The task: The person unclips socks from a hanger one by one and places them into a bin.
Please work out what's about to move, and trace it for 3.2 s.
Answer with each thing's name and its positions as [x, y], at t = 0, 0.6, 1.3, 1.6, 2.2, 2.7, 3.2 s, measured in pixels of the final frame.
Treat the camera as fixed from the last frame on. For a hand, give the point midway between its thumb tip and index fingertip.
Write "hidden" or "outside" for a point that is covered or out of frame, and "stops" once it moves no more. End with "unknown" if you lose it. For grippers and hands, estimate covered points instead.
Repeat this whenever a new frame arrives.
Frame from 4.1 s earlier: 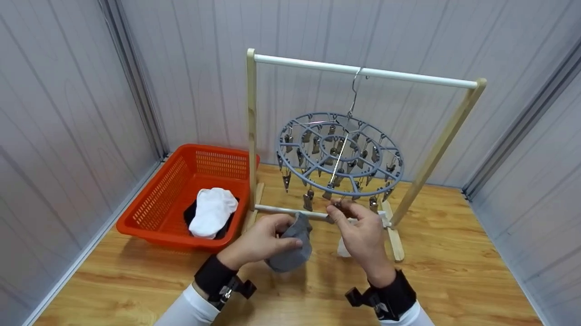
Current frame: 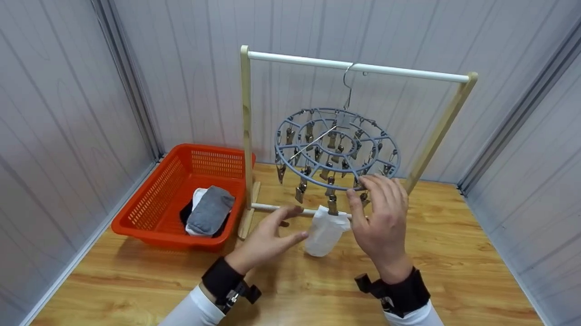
white sock: [325, 231] [312, 232] [310, 243] [309, 248] stops

